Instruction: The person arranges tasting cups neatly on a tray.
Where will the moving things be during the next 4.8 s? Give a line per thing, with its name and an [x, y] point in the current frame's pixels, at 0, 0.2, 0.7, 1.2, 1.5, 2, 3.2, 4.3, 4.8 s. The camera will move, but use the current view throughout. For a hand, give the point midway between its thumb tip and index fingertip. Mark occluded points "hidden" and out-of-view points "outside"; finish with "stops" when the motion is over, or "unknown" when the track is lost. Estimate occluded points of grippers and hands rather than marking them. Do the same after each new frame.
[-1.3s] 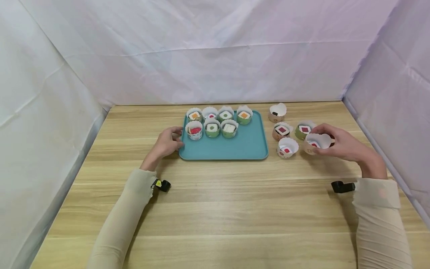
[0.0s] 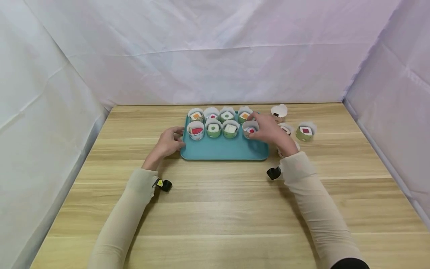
right hand: [248, 127] [247, 127] [247, 122] [246, 122] [246, 122] [247, 124] [311, 111] [309, 128] [311, 128]

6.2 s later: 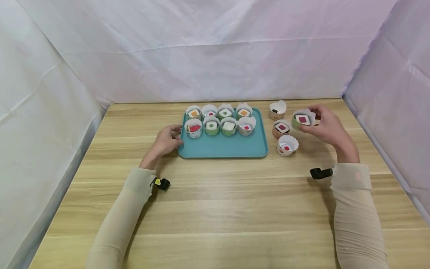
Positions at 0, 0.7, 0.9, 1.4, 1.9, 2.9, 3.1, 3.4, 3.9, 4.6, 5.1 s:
green paper cup with red-square sushi: [303, 120] [270, 129] [261, 134] [250, 141] stops
right hand: [305, 119] [271, 127] [261, 132] [251, 139] [249, 139] [250, 139] [251, 138] [257, 131] [276, 123] [290, 139] [285, 145]

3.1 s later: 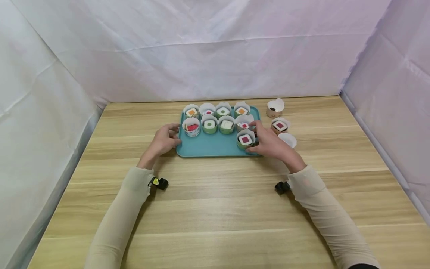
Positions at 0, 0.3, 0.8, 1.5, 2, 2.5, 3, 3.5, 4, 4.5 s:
white patterned paper cup with red-dot sushi: [288, 141] [288, 141] [288, 141] [288, 141] [286, 144] [287, 144] [287, 143] [284, 136] [264, 138] hidden
right hand: [249, 136] [254, 130] [274, 121] [287, 137] [283, 144] [285, 145] [286, 142] [281, 134] [264, 135] unknown

